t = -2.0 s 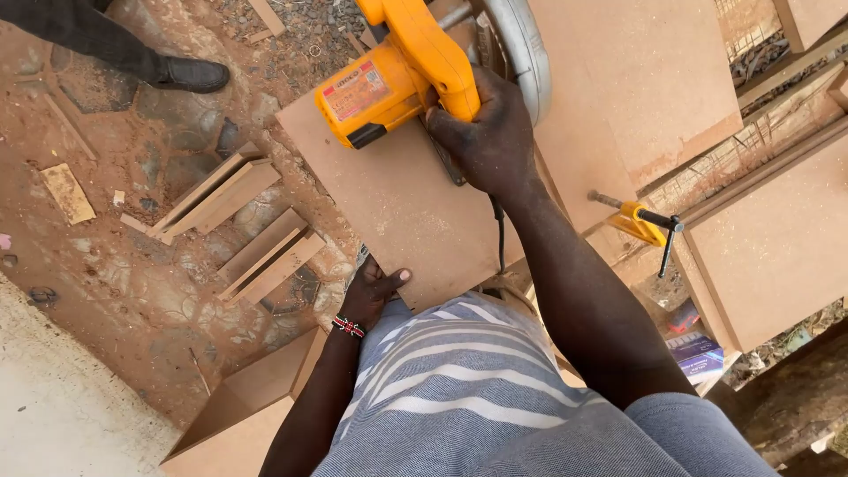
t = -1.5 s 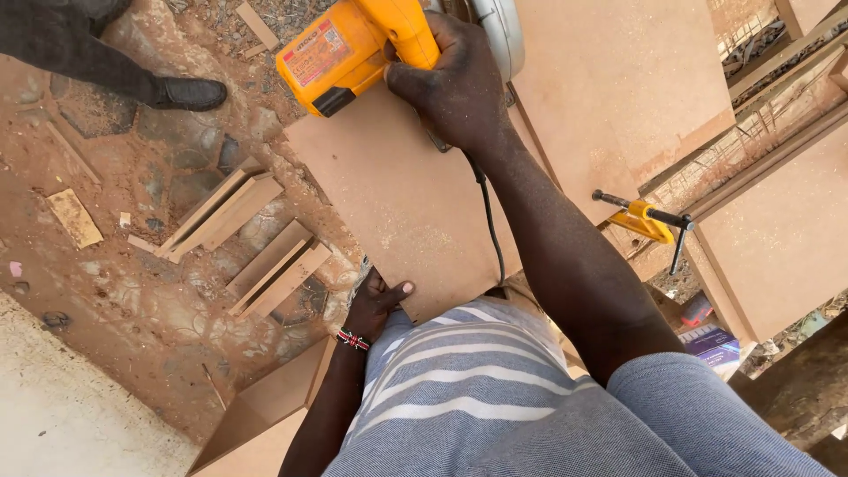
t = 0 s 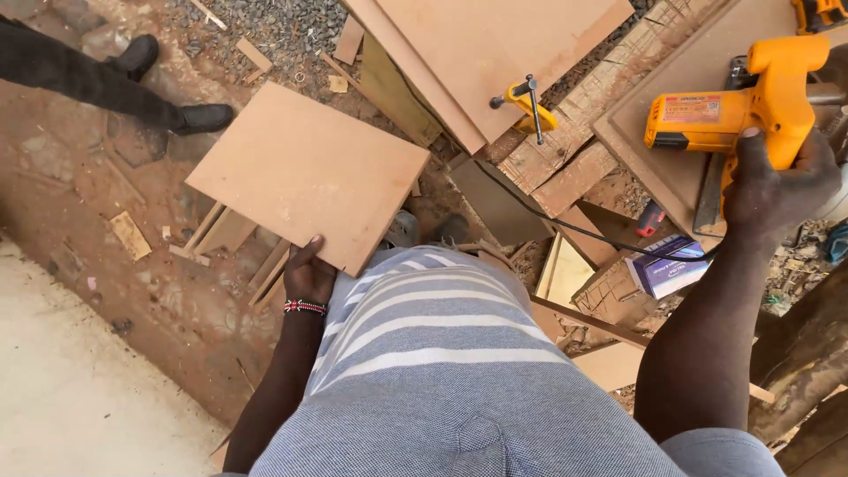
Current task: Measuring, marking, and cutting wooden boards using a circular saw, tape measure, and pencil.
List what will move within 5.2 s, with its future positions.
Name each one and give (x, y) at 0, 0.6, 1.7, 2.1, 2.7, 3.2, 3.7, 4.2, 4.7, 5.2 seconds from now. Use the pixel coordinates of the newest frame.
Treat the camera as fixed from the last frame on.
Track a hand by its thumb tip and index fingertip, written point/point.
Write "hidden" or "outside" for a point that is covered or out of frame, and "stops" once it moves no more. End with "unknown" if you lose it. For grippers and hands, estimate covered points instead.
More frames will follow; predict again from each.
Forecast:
orange circular saw: (775, 126) (770, 120) (706, 112) stops
rectangular MDF panel with pale specks: (309, 175) (244, 104) outside outside stops
yellow and black tape measure: hidden hidden hidden hidden hidden outside outside (284, 10) (278, 24) (284, 33)
left hand: (322, 239)/(311, 216) (269, 212)/(252, 175) outside outside outside outside outside outside/(300, 17) (278, 23)/(298, 43) (286, 28)/(296, 51)
right hand: (751, 117)/(761, 138) (721, 181)/(757, 177) (609, 51)/(648, 60) (493, 50)/(508, 49) (474, 50)/(504, 49) (484, 42)/(498, 49) outside (391, 54)/(397, 46) (470, 83)/(476, 78) (471, 85)/(469, 78)

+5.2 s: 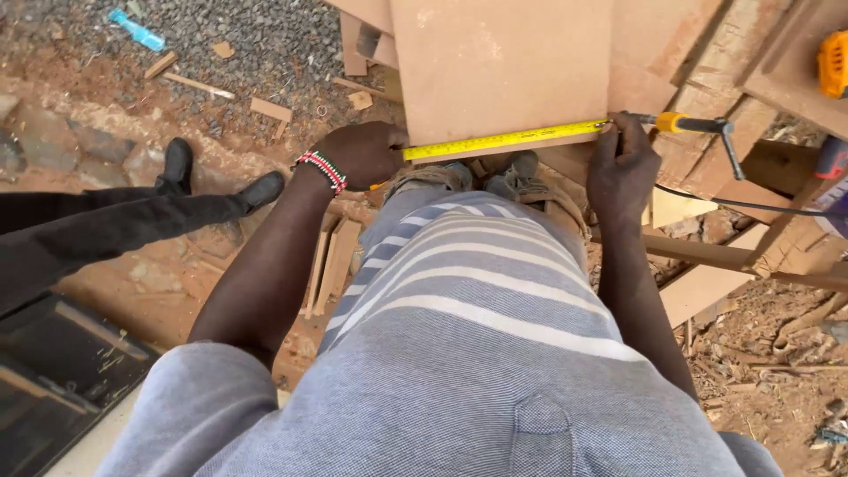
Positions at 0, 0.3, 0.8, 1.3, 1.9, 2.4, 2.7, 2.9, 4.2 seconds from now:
rectangular MDF panel with pale specks: (504, 53) (504, 53) (504, 53) (504, 53) (504, 53) (504, 53) (504, 53) (504, 53) outside
yellow and black tape measure: (395, 156) (396, 155) (395, 157) (394, 157) (396, 159) (397, 161) (378, 161) (380, 140) (661, 9)
left hand: (399, 153)/(407, 163) (400, 157)/(403, 166) (405, 159)/(408, 163) (397, 159)/(399, 171) (397, 157)/(407, 169) (403, 162)/(400, 172) (398, 176)/(397, 168) (397, 154)/(406, 135) (407, 77)/(375, 128)
right hand: (616, 126)/(606, 115) (615, 125)/(602, 118) (611, 132)/(604, 120) (609, 149)/(609, 122) (613, 158)/(611, 133) (604, 149)/(603, 124) (611, 158)/(617, 131) (603, 165)/(614, 150) (655, 8)/outside

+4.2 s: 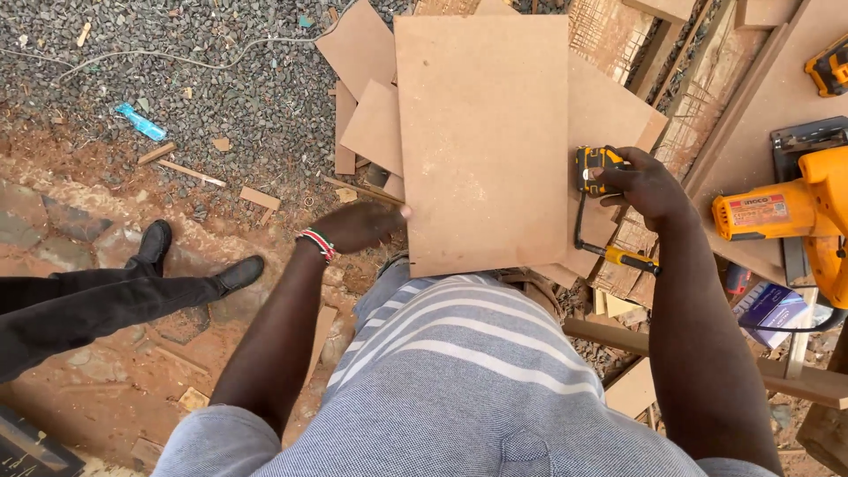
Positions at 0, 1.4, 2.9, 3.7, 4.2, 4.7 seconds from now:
rectangular MDF panel with pale specks: (484, 143) outside (702, 38) stops
yellow and black tape measure: (599, 171) (593, 162) (591, 157) (787, 62) (782, 101) (836, 109)
left hand: (412, 211)/(378, 244) outside/(635, 7) (457, 194)/(467, 172) (595, 285)/(610, 265) (651, 297)/(640, 273) (648, 292)/(629, 271)
right hand: (595, 171)/(597, 159) (609, 190)/(592, 146) (571, 182)/(593, 139) (792, 73)/(762, 29) (777, 109)/(777, 72) (711, 248)/(653, 231)

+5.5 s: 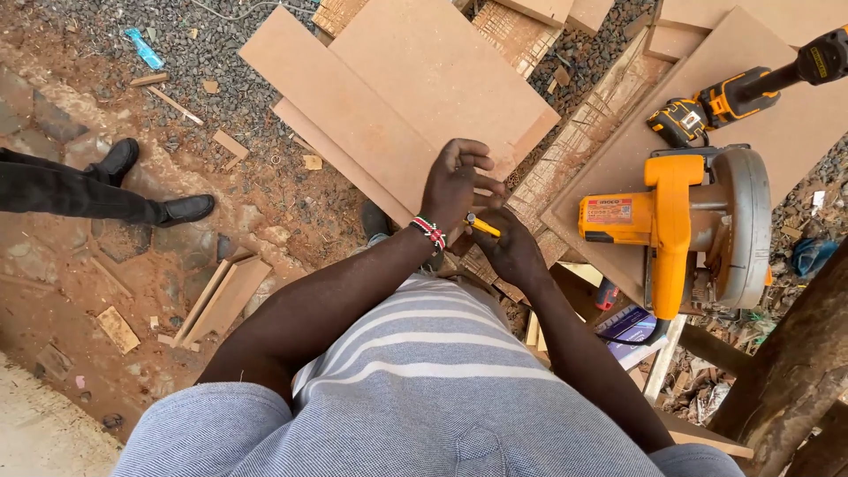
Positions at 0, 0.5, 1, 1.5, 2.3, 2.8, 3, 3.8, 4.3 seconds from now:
yellow C-clamp: (485, 227) (485, 232) (478, 239) (487, 233) (468, 220) (491, 200) (473, 208) (540, 263) (535, 260)
left hand: (479, 174)/(489, 155) (467, 248)/(485, 204) (524, 228)/(528, 177) (492, 210)/(518, 174) (459, 164)/(461, 146) (388, 186)/(379, 224) (380, 188)/(388, 200) (385, 189)/(385, 197) (388, 200)/(386, 197)
right hand: (472, 232)/(473, 222) (464, 231)/(466, 228) (466, 239)/(465, 226) (465, 235)/(464, 235) (460, 223)/(468, 247) (478, 203)/(467, 229) (462, 212)/(451, 242) (540, 232)/(546, 230) (532, 224)/(554, 232)

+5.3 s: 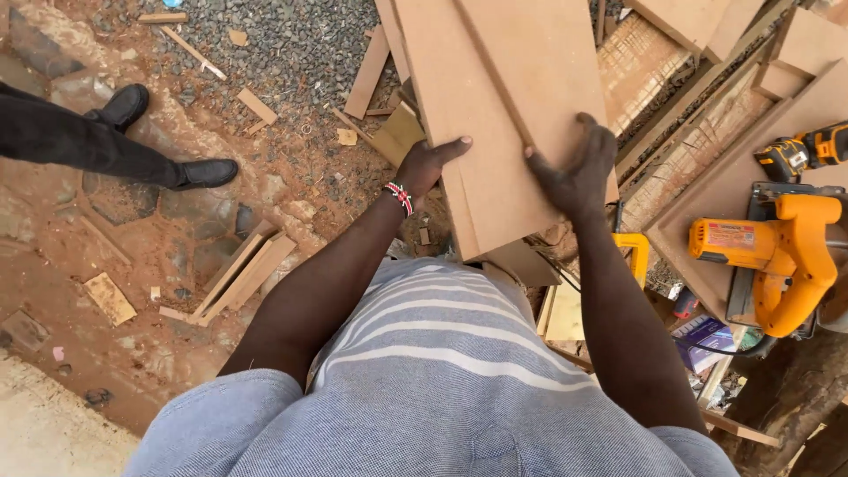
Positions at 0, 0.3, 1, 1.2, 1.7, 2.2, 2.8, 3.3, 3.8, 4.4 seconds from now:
long narrow MDF strip: (537, 73) (557, 84) (573, 104) stops
square MDF board with darker edge stripe: (477, 119) (321, 132) (237, 192) (289, 183) (342, 189) (318, 193) (306, 211) (248, 211) (111, 100) (481, 101)
pale yellow plywood sheet: (399, 134) (399, 134) (399, 134) (399, 134) (399, 134) (399, 134) (393, 142) (277, 87) (604, 27) (638, 98)
left hand: (473, 135)/(465, 139) (298, 170)/(303, 152) (264, 233)/(257, 227) (271, 228)/(270, 216) (257, 189)/(314, 185) (358, 262)/(346, 247) (336, 286)/(332, 287) (297, 279)/(289, 273) (131, 185)/(153, 230) (409, 58)/(410, 117)
right hand: (527, 154)/(578, 113) (540, 132)/(592, 100) (409, 218)/(421, 190) (441, 183)/(456, 187) (403, 216)/(432, 225) (410, 188)/(438, 175) (421, 170)/(435, 172) (360, 136)/(369, 131) outside (769, 51)/(748, 89)

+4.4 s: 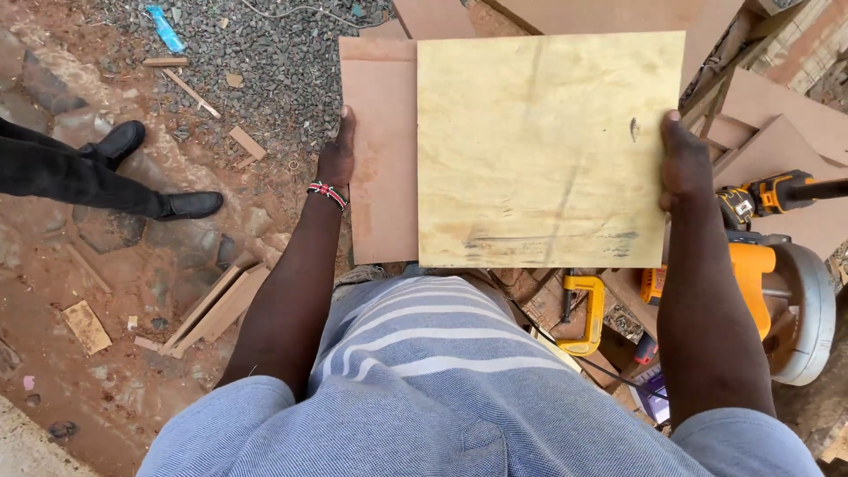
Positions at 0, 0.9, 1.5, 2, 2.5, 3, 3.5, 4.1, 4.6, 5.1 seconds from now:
square MDF board with darker edge stripe: (384, 152) (467, 238) (467, 229) (471, 237) (473, 242) (474, 243) hidden hidden hidden hidden
pale yellow plywood sheet: (546, 151) (489, 129) (482, 141) (479, 174) (481, 199) (487, 201) (486, 200) (482, 203) (484, 203) (485, 196)
left hand: (345, 110)/(355, 161) (377, 90)/(379, 119) (411, 234)/(366, 167) (399, 241)/(368, 189) (400, 240)/(368, 210) (398, 236)/(364, 212) (383, 233)/(361, 220) (382, 238)/(362, 227) (379, 236)/(361, 235) (383, 240)/(368, 234)
right hand: (669, 111)/(662, 144) (588, 122)/(584, 142) (559, 187)/(576, 183) (553, 252)/(574, 239) (558, 251)/(578, 254) (565, 250)/(580, 249) (566, 253)/(579, 251) stops

